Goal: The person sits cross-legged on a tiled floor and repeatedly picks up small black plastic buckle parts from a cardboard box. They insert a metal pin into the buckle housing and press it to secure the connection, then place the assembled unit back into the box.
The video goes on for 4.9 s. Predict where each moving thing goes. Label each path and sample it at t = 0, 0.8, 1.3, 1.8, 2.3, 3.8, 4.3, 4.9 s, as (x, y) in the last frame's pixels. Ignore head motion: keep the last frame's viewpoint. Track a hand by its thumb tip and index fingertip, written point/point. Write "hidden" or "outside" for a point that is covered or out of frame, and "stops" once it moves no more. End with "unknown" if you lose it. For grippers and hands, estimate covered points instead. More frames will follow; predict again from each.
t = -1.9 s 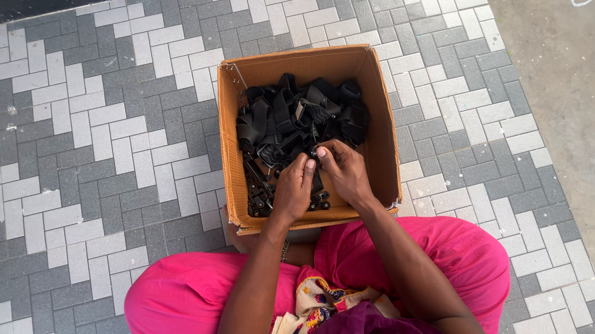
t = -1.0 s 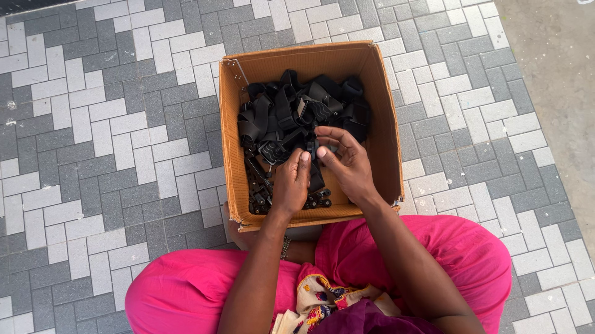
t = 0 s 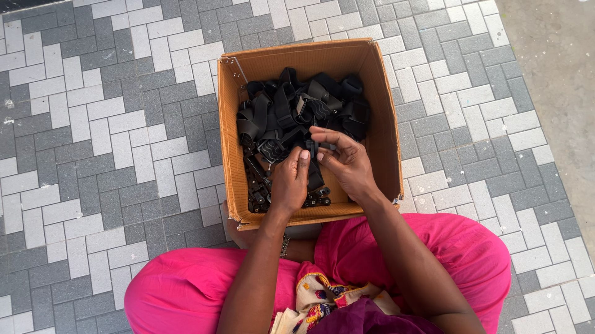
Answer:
left hand: (307, 150)/(309, 171) (303, 147)/(310, 139) (309, 151)/(307, 139) (307, 151)/(308, 142) (309, 155)/(310, 142) (308, 152)/(305, 146) stops
right hand: (318, 154)/(314, 137) (315, 155)/(313, 137) (323, 147)/(320, 133) (316, 154)/(314, 138) (321, 146)/(319, 149) (312, 157)/(311, 143) stops

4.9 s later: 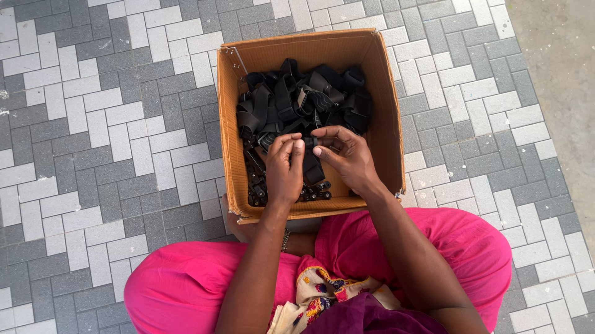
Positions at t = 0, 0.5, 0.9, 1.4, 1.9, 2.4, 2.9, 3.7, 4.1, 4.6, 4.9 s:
left hand: (301, 141)/(306, 143) (310, 145)/(306, 146) (307, 143)/(305, 143) (307, 144)/(305, 141) (306, 146)/(304, 141) (305, 151)/(303, 141) (308, 146)/(306, 136) (310, 151)/(310, 144) (313, 150)/(310, 140) (312, 150)/(308, 141) (300, 142)/(302, 154)

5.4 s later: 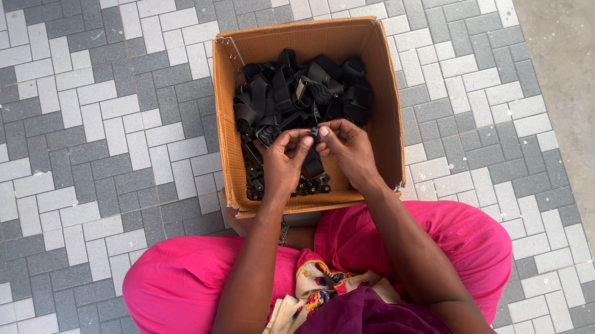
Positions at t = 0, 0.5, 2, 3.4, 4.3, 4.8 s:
right hand: (322, 129)/(318, 129) (317, 133)/(316, 133) (317, 135)/(315, 125) (315, 138)/(315, 132) stops

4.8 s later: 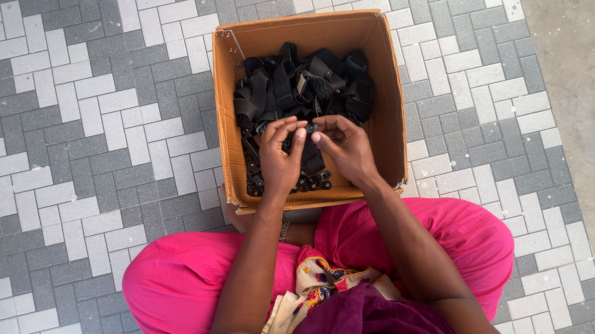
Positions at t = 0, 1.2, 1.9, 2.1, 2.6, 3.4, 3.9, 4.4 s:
left hand: (304, 130)/(304, 124) (312, 136)/(309, 130) (306, 131)/(305, 126) (304, 130)/(303, 129) (303, 130)/(302, 120) (315, 138)/(315, 131) (308, 135)/(308, 122) (307, 131)/(307, 124)
right hand: (314, 135)/(315, 124) (322, 126)/(317, 132) (314, 141)/(315, 123) (313, 141)/(313, 125) (314, 138)/(315, 119) (322, 125)/(314, 132) (310, 140)/(310, 120) (312, 138)/(313, 119)

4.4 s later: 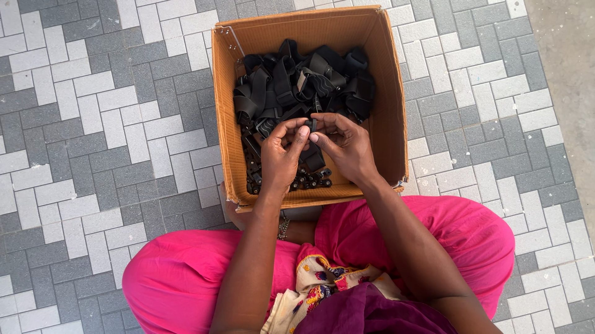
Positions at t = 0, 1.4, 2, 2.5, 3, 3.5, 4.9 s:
left hand: (307, 129)/(307, 122) (301, 173)/(301, 163) (303, 169)/(304, 150) (295, 129)/(296, 132) (307, 132)/(309, 120) (293, 128)/(303, 118) (296, 125)/(310, 131)
right hand: (312, 136)/(313, 117) (316, 144)/(315, 136) (316, 143)/(315, 134) (313, 144)/(311, 132) (319, 137)/(317, 124) (322, 133)/(322, 122) (317, 139)/(314, 128)

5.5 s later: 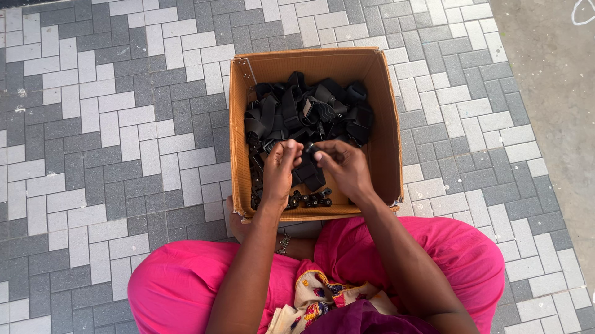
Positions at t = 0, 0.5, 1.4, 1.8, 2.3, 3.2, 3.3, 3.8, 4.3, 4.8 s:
small black plastic buckle housing with metal pin: (311, 149) (313, 152) (312, 150) (313, 149) (291, 154) (298, 164) stops
left hand: (291, 142)/(303, 149) (306, 149)/(307, 152) (292, 142)/(299, 149) (306, 147)/(308, 148) (282, 145)/(285, 142) (311, 155)/(318, 150) (312, 154)/(319, 149) (314, 155)/(311, 145) (317, 160)/(315, 144) (317, 159)/(308, 145)
right hand: (316, 156)/(315, 147) (316, 157)/(314, 149) (317, 155)/(316, 150) (316, 156)/(316, 147) (337, 166)/(336, 163) (329, 154)/(322, 158) (326, 153)/(320, 158) (319, 156)/(316, 144) stops

